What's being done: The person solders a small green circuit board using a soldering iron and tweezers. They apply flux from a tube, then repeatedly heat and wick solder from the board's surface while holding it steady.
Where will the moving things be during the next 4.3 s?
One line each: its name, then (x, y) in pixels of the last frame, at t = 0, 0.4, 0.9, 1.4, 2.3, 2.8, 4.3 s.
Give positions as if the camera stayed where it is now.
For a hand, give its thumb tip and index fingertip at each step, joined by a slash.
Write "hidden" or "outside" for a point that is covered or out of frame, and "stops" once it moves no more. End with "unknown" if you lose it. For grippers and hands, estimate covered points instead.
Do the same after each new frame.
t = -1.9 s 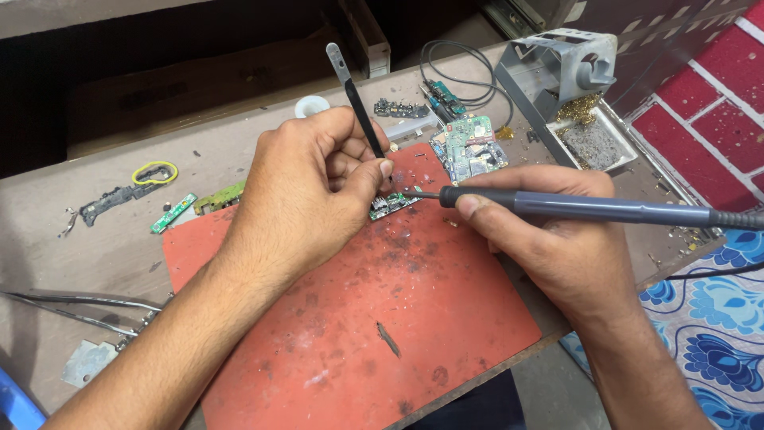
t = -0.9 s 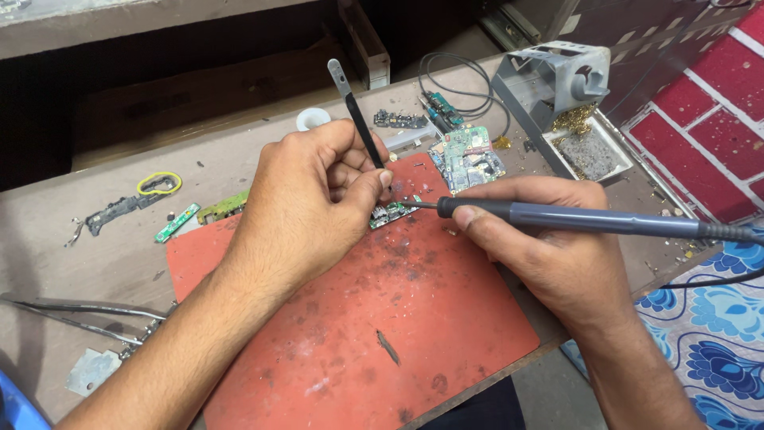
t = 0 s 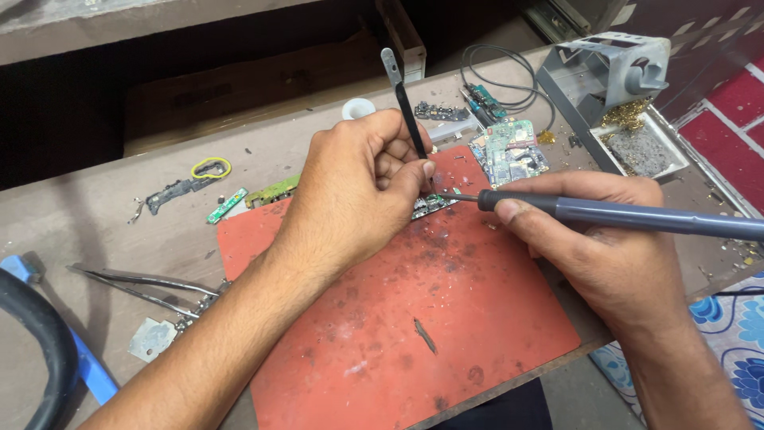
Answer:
blue-grey soldering iron: (618, 214) (616, 214) (619, 214) (623, 214) (631, 213) stops

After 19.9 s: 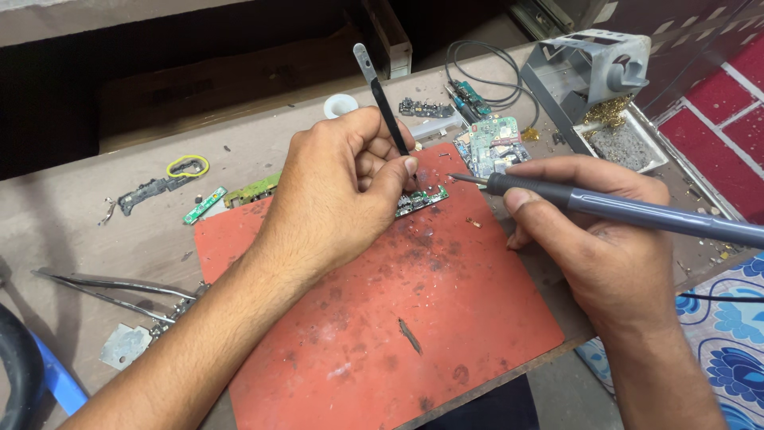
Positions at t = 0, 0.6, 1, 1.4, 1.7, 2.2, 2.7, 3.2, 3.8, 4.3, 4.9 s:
black tweezers with silver end: (387, 113) (428, 107) (444, 130) (439, 124) (445, 132) (397, 105) (392, 121) (418, 148) (360, 114) (379, 114) (434, 141)
small green circuit board with charging port: (421, 202) (421, 202) (429, 196) (437, 192) (423, 203) (403, 218) (401, 211) (411, 212) (396, 204) (412, 206) (433, 209)
left hand: (405, 162)/(400, 168) (436, 166)/(433, 161) (442, 180)/(417, 182) (436, 177)/(415, 174) (438, 180)/(418, 177) (403, 149)/(378, 156) (390, 177)/(403, 158) (417, 203)/(400, 194) (356, 170)/(345, 175) (373, 174)/(357, 185) (430, 203)/(408, 212)

